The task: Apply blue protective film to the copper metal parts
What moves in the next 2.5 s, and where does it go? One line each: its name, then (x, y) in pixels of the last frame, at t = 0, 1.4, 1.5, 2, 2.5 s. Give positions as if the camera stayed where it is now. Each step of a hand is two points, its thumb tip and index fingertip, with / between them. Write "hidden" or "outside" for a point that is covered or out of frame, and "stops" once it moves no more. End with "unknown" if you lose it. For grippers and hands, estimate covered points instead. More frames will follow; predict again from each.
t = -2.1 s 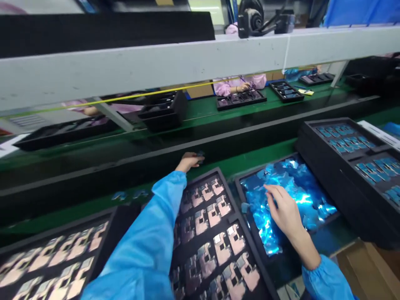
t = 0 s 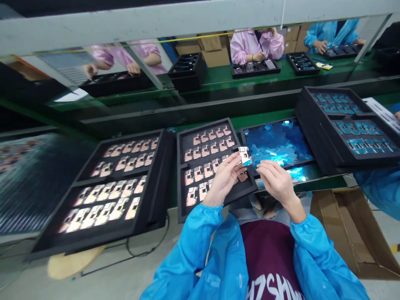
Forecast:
black foam tray filled with copper parts: (211, 167) (211, 167) (211, 167) (218, 164) (222, 155)
copper metal part: (245, 155) (191, 141) (188, 140) (180, 142) (174, 134)
right hand: (261, 173)/(252, 173) (267, 142)/(265, 135) (267, 141)/(266, 132) (260, 143)/(260, 137) (243, 159)/(252, 153)

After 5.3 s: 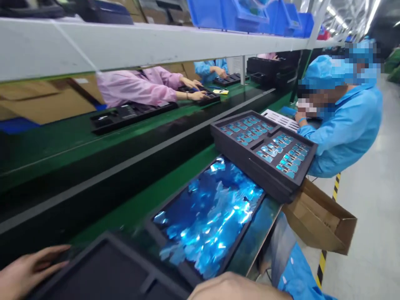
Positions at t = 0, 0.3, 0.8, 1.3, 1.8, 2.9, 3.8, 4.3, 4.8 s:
copper metal part: hidden (48, 249) outside outside outside outside outside stops
copper metal part: hidden hidden hidden hidden hidden hidden (154, 200) (157, 209) (204, 277)

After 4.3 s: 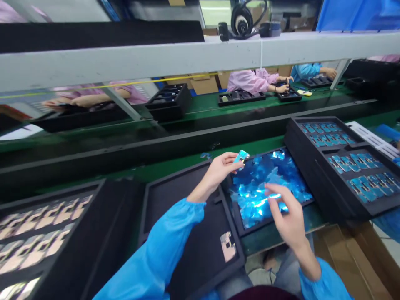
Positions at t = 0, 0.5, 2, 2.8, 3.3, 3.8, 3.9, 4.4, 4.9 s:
copper metal part: (241, 157) (255, 212) (210, 248) (214, 255) stops
copper metal part: hidden hidden hidden hidden (231, 139) (274, 202) (276, 214) (280, 236) (267, 248)
left hand: (245, 162)/(240, 157) (259, 214)/(256, 217) (209, 248)/(204, 233) (222, 164)/(224, 162) (239, 141)/(236, 139) (273, 211)/(268, 199) (272, 220)/(267, 210) (277, 238)/(267, 233) (268, 251)/(264, 230)
right hand: (269, 197)/(264, 186) (261, 211)/(256, 210) (260, 182)/(259, 180) (269, 236)/(259, 228) (274, 228)/(265, 221) (274, 199)/(275, 193) (274, 209)/(274, 206) (279, 229)/(274, 230) (273, 238)/(267, 234)

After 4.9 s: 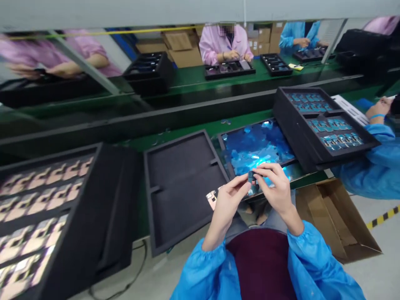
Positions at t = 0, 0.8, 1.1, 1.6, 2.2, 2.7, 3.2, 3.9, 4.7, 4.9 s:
copper metal part: (252, 178) (197, 189) (201, 205) stops
copper metal part: hidden hidden hidden hidden (234, 115) (245, 160) (246, 175) (240, 168) (190, 208) (193, 208)
left hand: (253, 183)/(251, 174) (199, 189)/(194, 185) (200, 204)/(197, 197) (210, 158)/(209, 152) (237, 119)/(236, 118) (247, 166)/(246, 160) (244, 174)/(245, 176) (240, 172)/(240, 165) (186, 209)/(185, 206) (188, 211)/(189, 205)
right hand: (257, 174)/(252, 172) (250, 162)/(248, 162) (253, 148)/(251, 144) (262, 164)/(256, 156) (269, 172)/(262, 165) (247, 158)/(251, 157) (252, 168)/(248, 172) (254, 180)/(244, 180) (258, 149)/(254, 144) (258, 151)/(255, 147)

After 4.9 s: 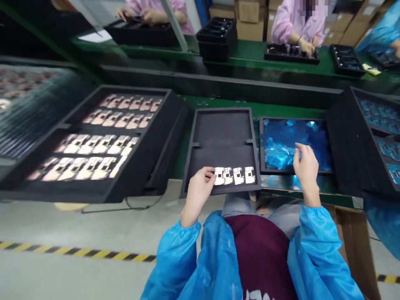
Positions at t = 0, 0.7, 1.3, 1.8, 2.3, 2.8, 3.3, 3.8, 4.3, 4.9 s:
copper metal part: hidden (248, 93) (280, 110) (313, 178) (300, 197) (279, 181) (272, 168) (200, 175) (203, 178) hidden
left hand: (215, 176)/(216, 172) (245, 101)/(249, 102) (275, 122)/(272, 118) (294, 172)/(292, 176) (288, 188)/(288, 182) (276, 178)/(276, 171) (269, 168)/(270, 164) (200, 173)/(200, 167) (199, 176)/(200, 175) (265, 111)/(266, 109)
right hand: (296, 150)/(293, 145) (281, 167)/(274, 157) (290, 148)/(290, 139) (298, 174)/(298, 174) (300, 183)/(292, 181) (282, 176)/(280, 166) (278, 184)/(270, 181) (287, 147)/(285, 144) (292, 153)/(293, 141) (284, 174)/(284, 159)

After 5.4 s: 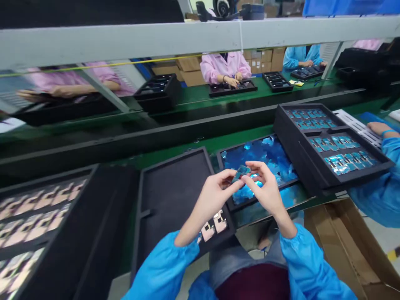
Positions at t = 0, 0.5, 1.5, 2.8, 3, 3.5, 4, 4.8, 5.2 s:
copper metal part: (242, 174) (233, 204) (206, 201) (211, 197) stops
copper metal part: hidden hidden hidden (209, 132) (221, 135) (229, 201) (231, 205) (197, 203) (198, 203)
left hand: (247, 180)/(244, 180) (233, 206)/(234, 211) (204, 201)/(205, 195) (216, 135)/(214, 134) (225, 142)/(222, 140) (228, 205)/(229, 206) (230, 209)/(234, 205) (195, 203)/(194, 196) (204, 162)/(205, 159)
right hand: (245, 178)/(247, 167) (238, 203)/(236, 203) (241, 213)/(232, 215) unknown

